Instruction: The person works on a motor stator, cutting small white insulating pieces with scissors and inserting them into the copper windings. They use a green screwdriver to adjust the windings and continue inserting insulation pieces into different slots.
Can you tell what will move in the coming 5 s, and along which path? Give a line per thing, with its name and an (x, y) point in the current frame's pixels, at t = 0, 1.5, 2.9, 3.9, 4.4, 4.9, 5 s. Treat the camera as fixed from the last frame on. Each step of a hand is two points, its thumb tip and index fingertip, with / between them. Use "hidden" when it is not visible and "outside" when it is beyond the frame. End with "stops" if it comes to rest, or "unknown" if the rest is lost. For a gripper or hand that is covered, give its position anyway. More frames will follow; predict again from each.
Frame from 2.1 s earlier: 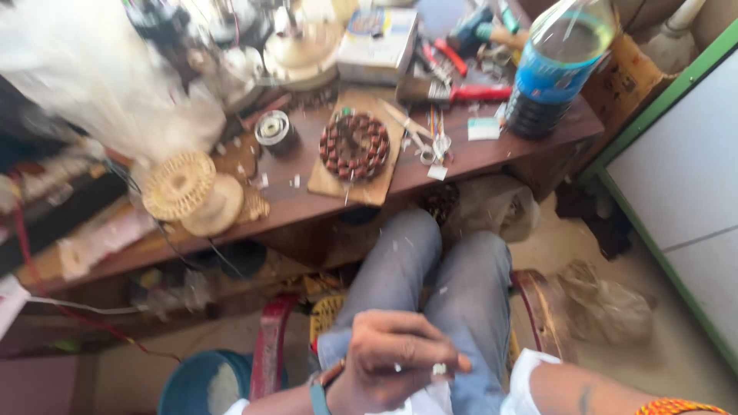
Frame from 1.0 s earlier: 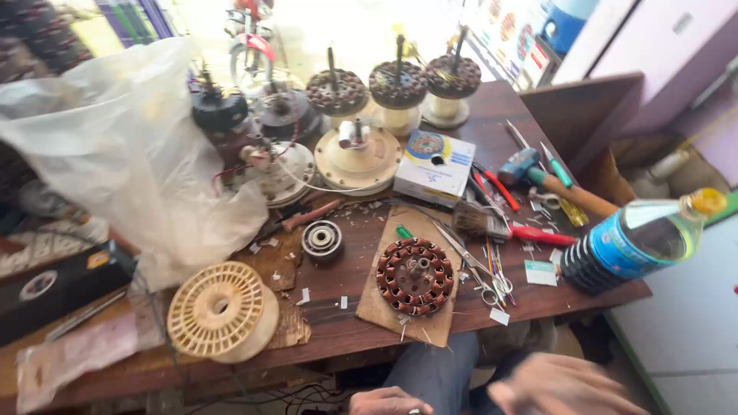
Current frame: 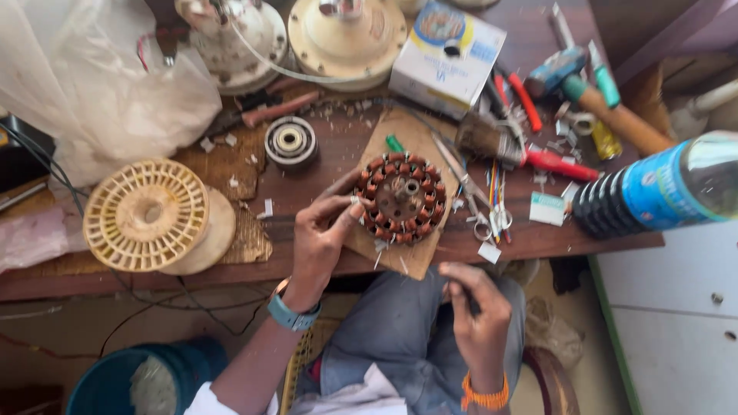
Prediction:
bunch of small white insulating pieces: (355, 202) (391, 216) (399, 219) (404, 228) (399, 226) stops
left hand: (360, 208)/(368, 202) (388, 212)/(396, 211) (399, 216)/(404, 212) (416, 234)/(417, 227) (414, 232)/(414, 228) stops
right hand: (453, 280)/(447, 271) (410, 237)/(414, 232) (417, 240)/(420, 242) (427, 239)/(434, 244) (425, 235)/(434, 231) (418, 240)/(430, 228) (426, 235)/(435, 229)

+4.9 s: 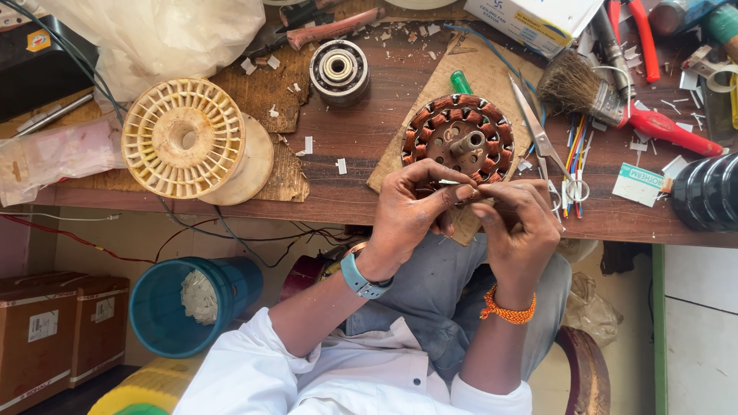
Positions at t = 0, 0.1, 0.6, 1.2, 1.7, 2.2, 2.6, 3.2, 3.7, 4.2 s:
bunch of small white insulating pieces: (450, 182) (448, 180) (449, 181) (452, 183) (454, 184) (464, 187) (455, 179) (472, 198) (472, 186) (442, 173)
left hand: (464, 190)/(466, 183) (463, 188)/(465, 182) (464, 187)/(466, 182) (468, 189)/(470, 184) (470, 191)/(471, 185) (473, 195)/(472, 184) (462, 187)/(466, 181) (477, 204)/(471, 195) (479, 199)/(477, 185) (447, 185)/(451, 168)
right hand: (469, 200)/(485, 188) (480, 195)/(492, 190) (479, 193)/(491, 188) (475, 191)/(483, 183) (473, 193)/(481, 181) (481, 194)/(481, 192) (489, 198)/(491, 196) (491, 183)/(494, 177) (491, 183)/(494, 174) (459, 220)/(450, 205)

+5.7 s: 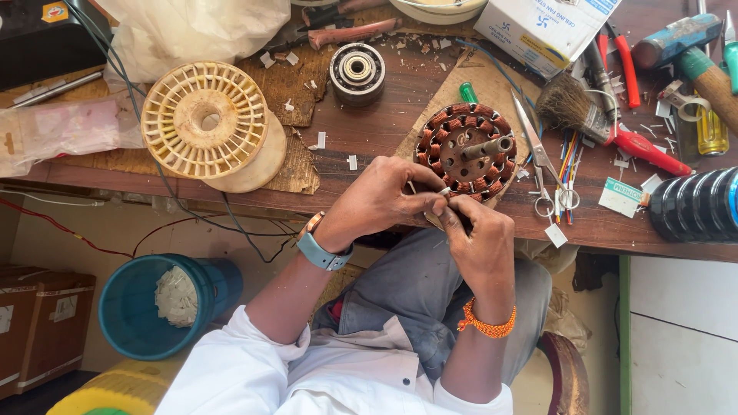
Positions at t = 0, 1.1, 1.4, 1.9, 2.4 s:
bunch of small white insulating pieces: (444, 191) (434, 157) (437, 168) (439, 171) (441, 172)
left hand: (445, 203)/(442, 187) (436, 158)/(443, 150) (435, 159)/(438, 158) (438, 163)/(443, 161) (437, 163)/(444, 161)
right hand: (436, 204)/(447, 204) (477, 198)/(477, 204) (466, 206)/(467, 210) stops

